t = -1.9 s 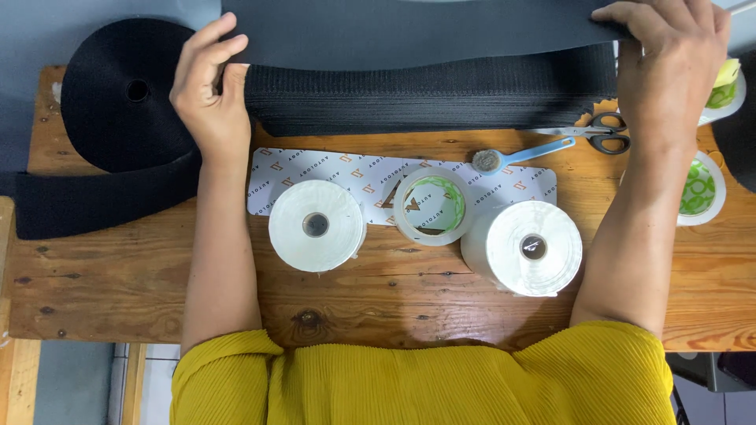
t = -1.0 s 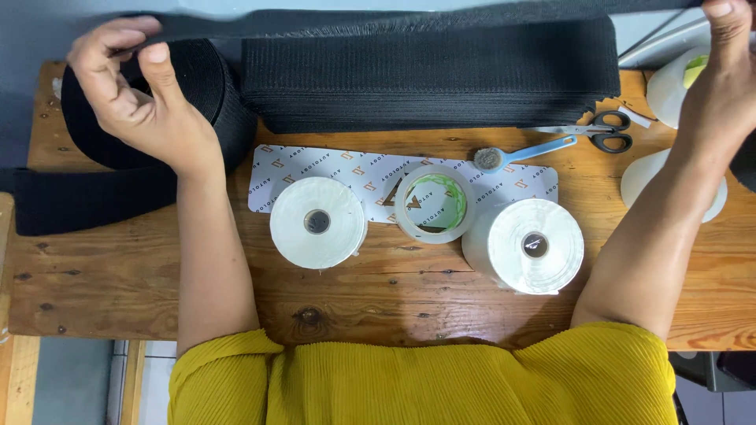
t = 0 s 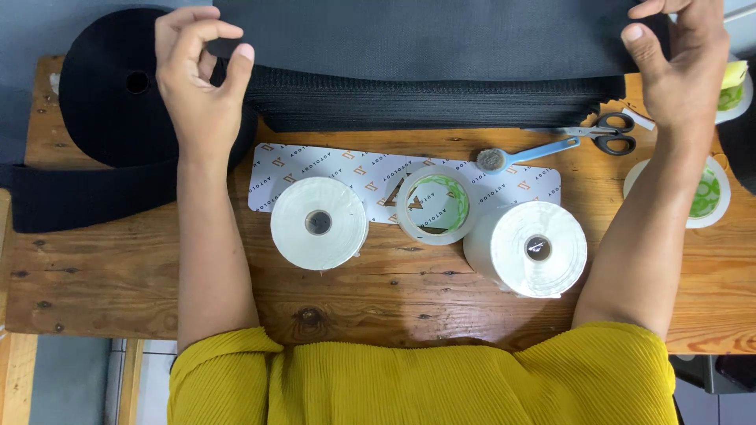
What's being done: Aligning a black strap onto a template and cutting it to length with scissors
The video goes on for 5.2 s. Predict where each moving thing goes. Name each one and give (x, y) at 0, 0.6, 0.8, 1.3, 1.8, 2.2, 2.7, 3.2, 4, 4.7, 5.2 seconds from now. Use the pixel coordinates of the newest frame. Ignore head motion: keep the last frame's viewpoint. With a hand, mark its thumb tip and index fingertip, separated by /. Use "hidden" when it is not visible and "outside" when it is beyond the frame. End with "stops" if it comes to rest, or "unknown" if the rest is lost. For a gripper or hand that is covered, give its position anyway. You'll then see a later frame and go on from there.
cut black strap piece: (431, 38) (435, 43) (437, 51) (426, 23) (448, 42) (444, 48) (444, 51) (445, 49) (440, 49) (438, 50) (432, 49)
left hand: (244, 47)/(243, 37) (275, 79)/(262, 51) (202, 40)/(205, 18) (103, 21)/(94, 6) (214, 31)/(212, 3) (264, 57)/(269, 36) (298, 103)/(270, 40) (299, 97)/(271, 40) (295, 93)/(267, 38) (293, 92)/(262, 40) (300, 88)/(261, 37)
right hand: (629, 20)/(639, 13) (607, 27)/(614, 21) (694, 47)/(672, 34) (736, 52)/(736, 18) outside/(708, 14) (656, 22)/(645, 10) (639, 25)/(631, 13) (599, 99)/(623, 20) (593, 98)/(613, 28) (592, 96)/(609, 34) (585, 92)/(607, 36)

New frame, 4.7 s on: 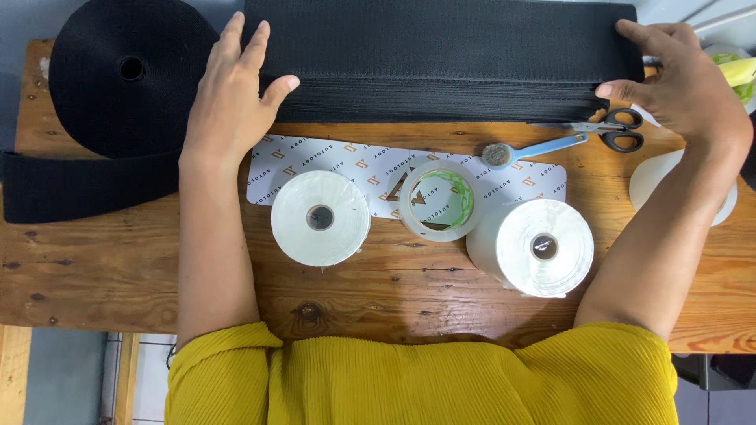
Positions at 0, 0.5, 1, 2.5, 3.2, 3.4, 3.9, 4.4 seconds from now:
white plastic film roll: (320, 218) (320, 218) (320, 218) (320, 218) (321, 219) (319, 215) (247, 31) (288, 20)
left hand: (293, 81)/(261, 25) (301, 76)/(260, 22) (326, 82)/(331, 46) (335, 79)/(322, 39) (340, 280)/(288, 195) (342, 263)/(291, 211) (299, 61)/outside (323, 13)/outside
right hand: (602, 90)/(622, 25) (595, 86)/(620, 28) (595, 88)/(615, 32) (541, 73)/(553, 33) stops

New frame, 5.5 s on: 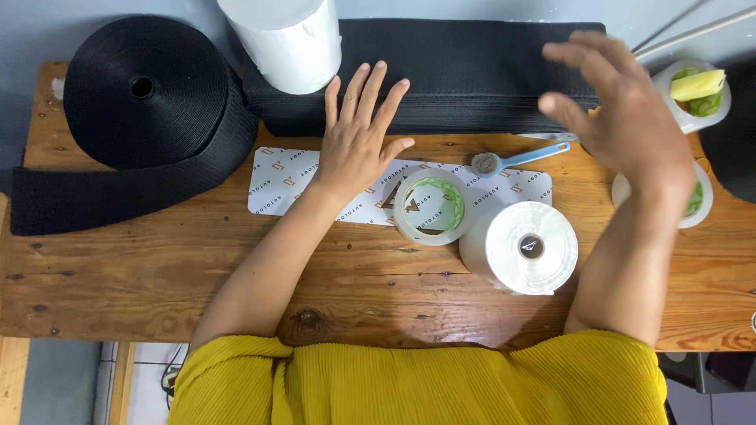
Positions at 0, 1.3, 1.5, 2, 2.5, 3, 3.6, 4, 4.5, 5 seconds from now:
white plastic film roll: (521, 247) (607, 53) (595, 32) (576, 32) (591, 34) stops
clear tape roll with green core: (431, 207) (431, 207) (431, 207) (431, 207) (436, 207) (472, 55) (448, 43) stops
small blue brush: (516, 158) (516, 158) (516, 158) (516, 158) (516, 158) (516, 158) (516, 158) (499, 149) (477, 152) (465, 159)
white logo-printed template: (385, 191) (385, 191) (385, 191) (385, 191) (385, 191) (385, 191) (385, 191) (385, 191) (402, 187) (411, 197)
left hand: (418, 139)/(406, 82) (406, 144)/(416, 89) (405, 144)/(416, 90) (403, 144)/(417, 89) (392, 137)/(418, 92) (378, 124)/(396, 83) (374, 120)/(396, 80) (393, 136)/(411, 110) (376, 199)/(368, 157) (296, 145)/(279, 115)
right hand: (545, 103)/(551, 52) (580, 85)/outside (569, 53)/outside (543, 47)/outside (469, 230)/(452, 210) (467, 112)/(501, 75) (483, 122)/(493, 98) (499, 162)/(504, 146) (473, 167)/(478, 131) (460, 176)/(462, 139)

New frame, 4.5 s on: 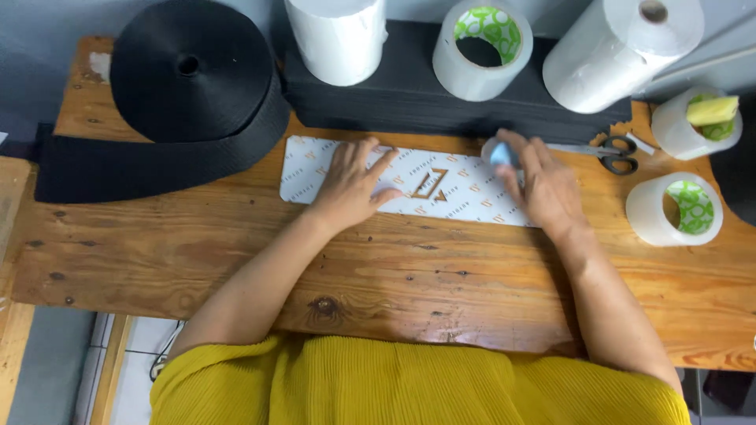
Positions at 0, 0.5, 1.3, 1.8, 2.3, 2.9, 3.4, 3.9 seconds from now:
small blue brush: (502, 155) (489, 161) (520, 152) stops
large black strap roll: (191, 73) (191, 73) (191, 73) (191, 73) (198, 76) (156, 95) (156, 102) (171, 106)
left hand: (400, 193)/(395, 152) (334, 132)/(324, 101) (123, 170)/(98, 148) (205, 168)/(196, 108) (212, 155)/(188, 71) (200, 65)/(122, 74) (200, 117)/(157, 73) (199, 154)/(180, 75)
right hand: (497, 169)/(504, 135) (483, 177)/(488, 142) (489, 165)/(491, 133) stops

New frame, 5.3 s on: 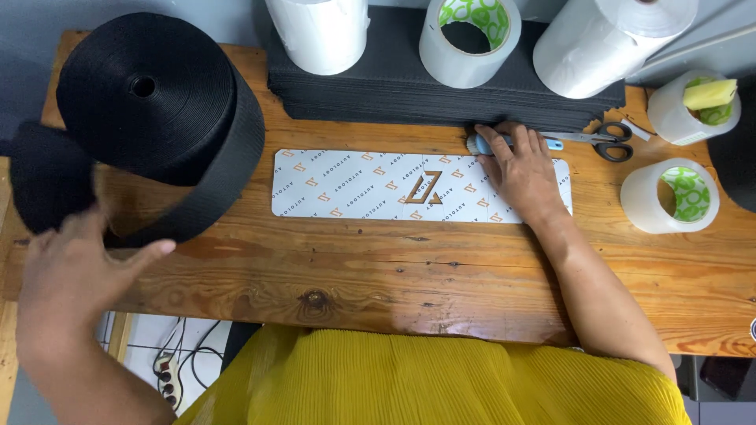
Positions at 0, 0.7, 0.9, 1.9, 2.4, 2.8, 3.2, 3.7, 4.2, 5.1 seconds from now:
small blue brush: (509, 142) (499, 142) (500, 143) (548, 145) (577, 144) stops
white logo-printed template: (422, 187) (422, 187) (422, 187) (422, 187) (422, 187) (422, 187) (422, 187) (422, 187) (415, 190) (433, 158)
large black strap roll: (148, 94) (158, 95) (160, 99) (153, 87) (151, 93) (147, 93) (116, 135) stops
left hand: (168, 246)/(108, 208) (334, 249)/(387, 228) (399, 262)/(375, 235) (417, 214)/(404, 215) (415, 199)/(396, 178) (221, 145)/(210, 91) (179, 196)/(173, 142) (382, 250)/(367, 233) (394, 214)/(385, 196) (405, 156)/(398, 137)
right hand: (481, 154)/(482, 123) (476, 154)/(480, 122) (476, 154)/(480, 124) (543, 165)/(557, 132) (453, 223)/(427, 204) (458, 221)/(432, 206) (486, 260)/(449, 251) (458, 240)/(439, 222) (447, 191)/(455, 169) (516, 195)/(514, 167)

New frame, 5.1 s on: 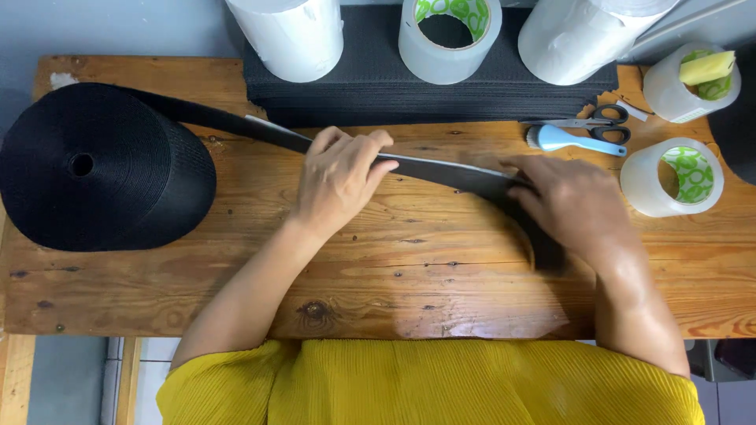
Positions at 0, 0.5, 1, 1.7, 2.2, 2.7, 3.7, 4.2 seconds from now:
white logo-printed template: (425, 162) (415, 133) (396, 136) (378, 148) (375, 133) stops
large black strap roll: (100, 165) (85, 165) (80, 165) (65, 169) (87, 169) stops
left hand: (396, 161)/(387, 143) (257, 129)/(238, 126) (260, 131)/(239, 123) (235, 165)/(220, 113) (280, 145)/(260, 140) (270, 139)/(256, 135) (250, 126)/(252, 130) (255, 130)/(252, 132)
right hand: (514, 192)/(510, 163) (522, 157)/(531, 152) (514, 147)/(512, 142) (510, 155)/(514, 148) (529, 153)/(538, 136) (529, 147)/(548, 150) (529, 149)/(532, 156) (529, 147)/(534, 157)

